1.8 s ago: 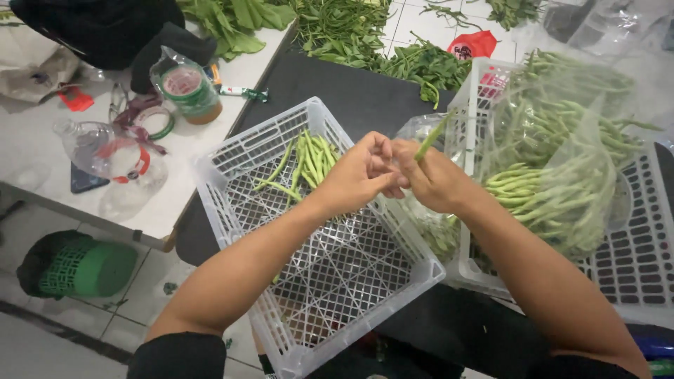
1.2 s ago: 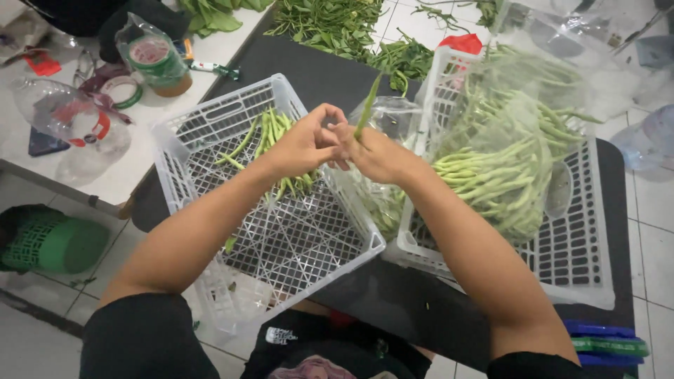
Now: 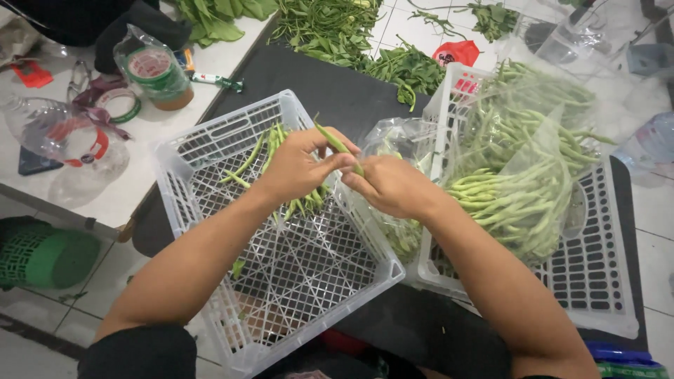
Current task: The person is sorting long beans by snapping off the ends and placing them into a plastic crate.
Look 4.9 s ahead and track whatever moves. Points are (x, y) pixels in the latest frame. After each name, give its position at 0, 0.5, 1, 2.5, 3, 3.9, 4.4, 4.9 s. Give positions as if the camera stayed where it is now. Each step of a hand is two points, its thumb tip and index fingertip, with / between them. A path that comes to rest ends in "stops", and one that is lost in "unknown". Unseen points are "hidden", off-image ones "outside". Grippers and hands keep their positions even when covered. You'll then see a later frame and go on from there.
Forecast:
green bean: (344, 152) (344, 148) (338, 143) (340, 144) (330, 148) (339, 132) (345, 150) (347, 163)
left hand: (355, 159)/(356, 155) (352, 153)/(353, 147) (347, 149)/(347, 142) (353, 149)/(348, 155) (337, 156)/(336, 149) (317, 118)/(320, 107) (350, 152)/(344, 141) (351, 163)/(346, 160)
right hand: (343, 174)/(362, 191) (347, 176)/(379, 196) (344, 174)/(369, 192) (352, 167)/(370, 180) (353, 173)/(376, 183) (354, 162)/(375, 180) (354, 165)/(373, 181) (352, 172)/(370, 186)

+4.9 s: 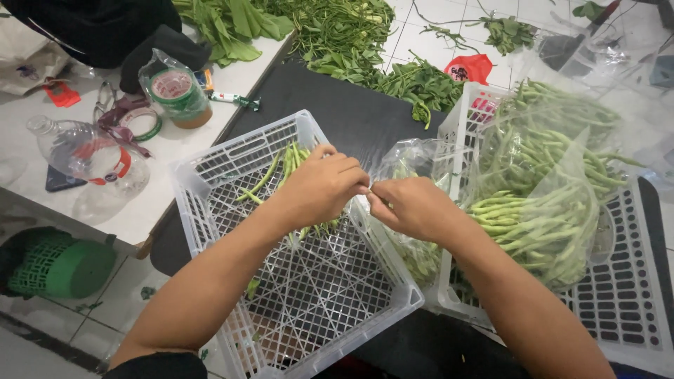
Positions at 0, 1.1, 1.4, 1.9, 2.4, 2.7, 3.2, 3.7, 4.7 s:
green bean: (364, 187) (346, 159) (330, 148) (318, 143) (315, 141) (315, 141) (307, 141) hidden hidden
left hand: (369, 188)/(363, 185) (341, 164)/(342, 161) (328, 146)/(328, 146) (316, 148)/(315, 145) (313, 149)/(309, 149) (312, 150)/(307, 152) (309, 150)/(300, 145) (312, 184)/(299, 176) (334, 182)/(349, 180)
right hand: (370, 197)/(387, 211) (413, 162)/(427, 189) (413, 204)/(417, 203) (405, 207)/(405, 197) (406, 206)/(407, 194) (412, 212)/(414, 207) (413, 215)/(415, 216) (407, 209)/(405, 203) (403, 191)/(403, 186)

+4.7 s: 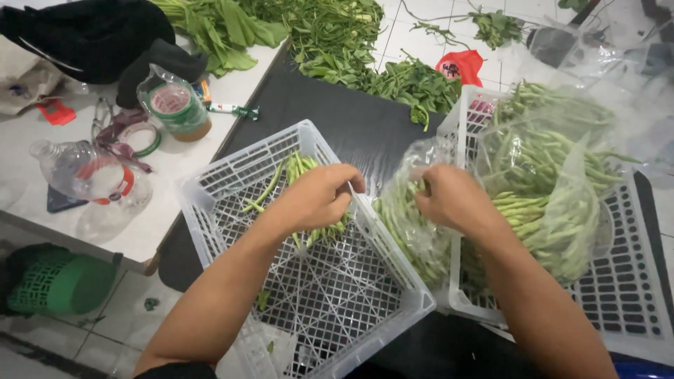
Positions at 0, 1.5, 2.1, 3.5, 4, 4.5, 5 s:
curved green bean: hidden (439, 219) (438, 183) (432, 149) (413, 147) (368, 174) (364, 170)
left hand: (347, 198)/(362, 195) (403, 215)/(410, 174) (395, 202)/(402, 191) (401, 207)/(393, 226) (373, 185)/(374, 192) (387, 192)/(403, 189) (380, 189)/(392, 181)
right hand: (414, 202)/(412, 196) (420, 229)/(444, 225) (424, 193)/(506, 148) (399, 201)/(374, 188) (386, 204)/(378, 212) (380, 214)/(392, 226) (386, 210)/(390, 228)

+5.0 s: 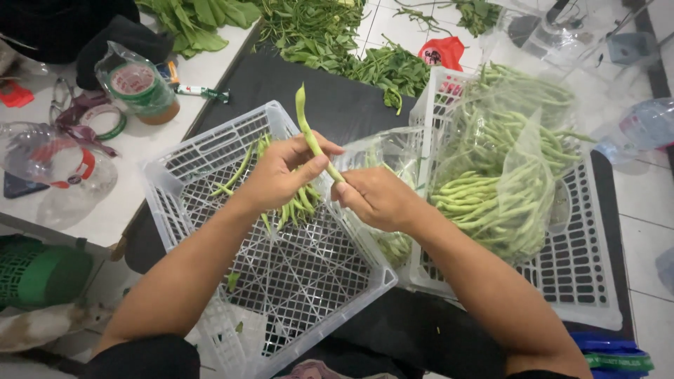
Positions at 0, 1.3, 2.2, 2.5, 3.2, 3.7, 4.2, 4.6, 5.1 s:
curved green bean: (314, 143) (321, 145) (327, 155) (326, 161) (330, 169) (332, 169) (335, 169) (336, 172) (335, 166)
left hand: (328, 161)/(342, 154) (332, 161)/(335, 159) (339, 170)/(336, 173) (337, 174)/(338, 169) (336, 176)/(338, 168) (337, 177)/(331, 174) (331, 174)/(326, 172) (334, 172)/(333, 172) (334, 174)/(336, 170)
right hand: (336, 183)/(343, 201) (333, 180)/(353, 192) (335, 183)/(354, 194) (337, 183)/(356, 195) (335, 184)/(351, 191) (336, 185)/(358, 196) (338, 183)/(351, 191) (335, 182)/(344, 189) (335, 181)/(340, 186)

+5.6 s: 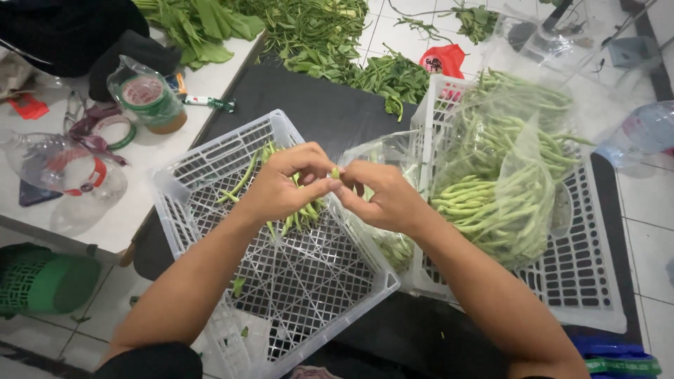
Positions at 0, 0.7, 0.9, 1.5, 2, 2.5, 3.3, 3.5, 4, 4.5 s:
right hand: (336, 188)/(340, 192) (336, 192)/(346, 198) (337, 194)/(350, 200) (339, 189)/(353, 195) (341, 187)/(356, 197) (337, 192)/(344, 192) (333, 194)/(345, 201) (334, 194)/(342, 200) (337, 191)/(343, 198) (334, 185)/(337, 192)

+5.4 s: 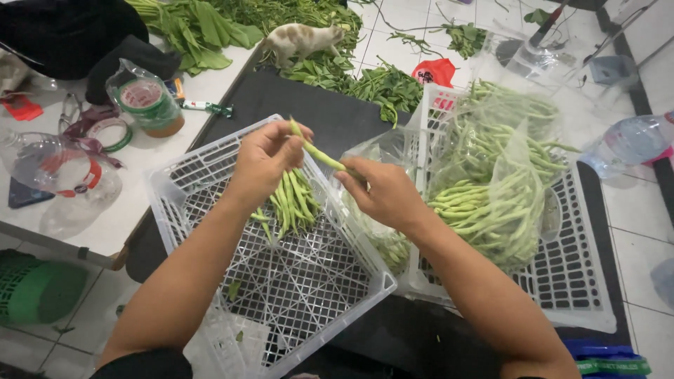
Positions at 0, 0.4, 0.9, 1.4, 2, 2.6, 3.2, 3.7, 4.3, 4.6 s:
curved green bean: (320, 156) (321, 157) (315, 148) (288, 143) hidden hidden hidden hidden hidden hidden
green bean: hidden hidden hidden hidden hidden hidden (385, 144) (357, 159) (342, 171) (338, 170)
left hand: (305, 137)/(311, 134) (319, 153)/(324, 147) (331, 163)/(337, 160) (296, 149)/(284, 169) (285, 171)/(268, 183) (298, 180)/(275, 199) (304, 174)/(293, 182) (329, 166)/(335, 165) (327, 165)/(331, 158) (327, 168)/(329, 163)
right hand: (339, 176)/(336, 169) (333, 179)/(337, 175) (333, 180)/(338, 180) (368, 183)/(366, 181) (383, 206)/(380, 189) (377, 225)/(387, 206) (379, 159)/(379, 155) (358, 168)/(345, 158) (336, 180)/(334, 170) (338, 175)/(332, 170)

